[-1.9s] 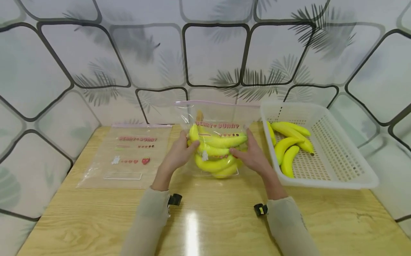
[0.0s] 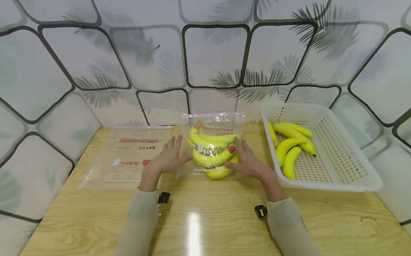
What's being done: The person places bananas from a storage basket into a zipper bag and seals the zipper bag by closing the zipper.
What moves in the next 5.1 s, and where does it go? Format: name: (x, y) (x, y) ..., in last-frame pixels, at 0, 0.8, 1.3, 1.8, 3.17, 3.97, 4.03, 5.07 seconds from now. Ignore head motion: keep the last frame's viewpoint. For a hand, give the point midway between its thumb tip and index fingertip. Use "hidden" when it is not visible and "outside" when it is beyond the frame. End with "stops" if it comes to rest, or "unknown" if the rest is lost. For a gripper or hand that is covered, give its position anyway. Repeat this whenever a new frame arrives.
clear zipper bag: (130, 156) (126, 156) (124, 160) (123, 163) (119, 159) (122, 156) (121, 156) (119, 157)
left hand: (185, 145) (127, 167) (128, 171) (122, 173) (114, 181) (121, 170) (122, 171) (145, 155)
right hand: (230, 149) (149, 182) (146, 198) (149, 183) (158, 176) (151, 186) (151, 186) (165, 163)

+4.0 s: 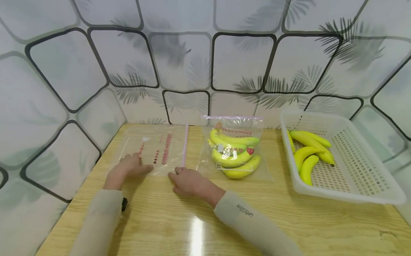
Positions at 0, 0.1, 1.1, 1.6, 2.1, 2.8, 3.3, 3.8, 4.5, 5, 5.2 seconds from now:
clear zipper bag: (153, 149) (152, 149) (149, 149) (150, 149) (154, 150) (176, 153) (194, 149) (192, 146) (203, 149) (204, 152) (205, 152)
left hand: (144, 163) (144, 164) (167, 151) (179, 151) (178, 149) (198, 154) (213, 144) (218, 140) (200, 131) (205, 135) (204, 134)
right hand: (171, 180) (171, 180) (186, 160) (194, 159) (191, 159) (203, 154) (224, 155) (228, 158) (233, 154) (229, 156) (229, 157)

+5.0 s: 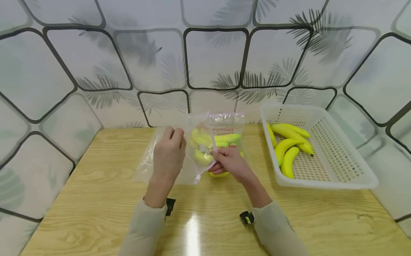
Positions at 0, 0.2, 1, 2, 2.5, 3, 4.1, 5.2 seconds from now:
clear zipper bag: (181, 154) (183, 154) (185, 155) (186, 158) (184, 158) (183, 158) (186, 159) (189, 159)
yellow banana: (288, 161) (288, 161) (288, 161) (288, 161) (289, 159) (299, 127) (229, 144) (220, 150)
left hand: (181, 136) (180, 135) (183, 134) (188, 133) (187, 133) (185, 133) (185, 134) (190, 136)
right hand: (210, 156) (211, 156) (217, 150) (281, 147) (288, 162) (306, 129) (241, 146) (228, 148)

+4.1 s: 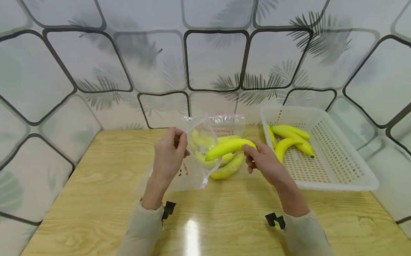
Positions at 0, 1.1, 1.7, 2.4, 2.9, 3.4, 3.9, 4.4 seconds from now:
yellow banana: (230, 146) (221, 152) (205, 169) (202, 169) (202, 172) (193, 168) (169, 181) (174, 184)
left hand: (186, 136) (190, 138) (191, 138) (190, 137) (192, 139) (185, 136) (176, 132) (183, 133)
right hand: (242, 148) (229, 149) (229, 151) (222, 156) (219, 161) (219, 150) (218, 149) (222, 153)

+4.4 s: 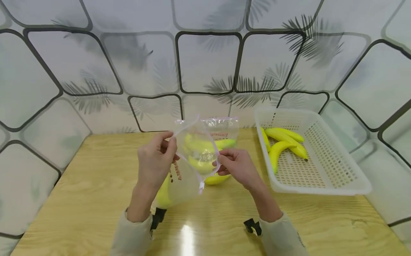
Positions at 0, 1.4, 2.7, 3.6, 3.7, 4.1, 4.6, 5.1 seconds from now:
yellow banana with green tip: (277, 148) (278, 148) (278, 151) (277, 130) (274, 129) (247, 141) (226, 160) (219, 161)
right hand: (215, 157) (270, 166) (282, 157) (289, 132) (289, 134) (267, 137) (238, 142) (229, 146)

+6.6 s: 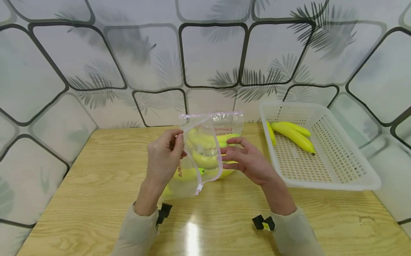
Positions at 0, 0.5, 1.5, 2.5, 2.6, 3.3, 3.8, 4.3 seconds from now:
yellow banana: (271, 134) (271, 134) (271, 134) (275, 142) (276, 140) (255, 126) (220, 156) (211, 160)
left hand: (184, 134) (179, 132) stops
right hand: (226, 149) (230, 149) (275, 141) (286, 138) (289, 136) (286, 124) (244, 142) (233, 148)

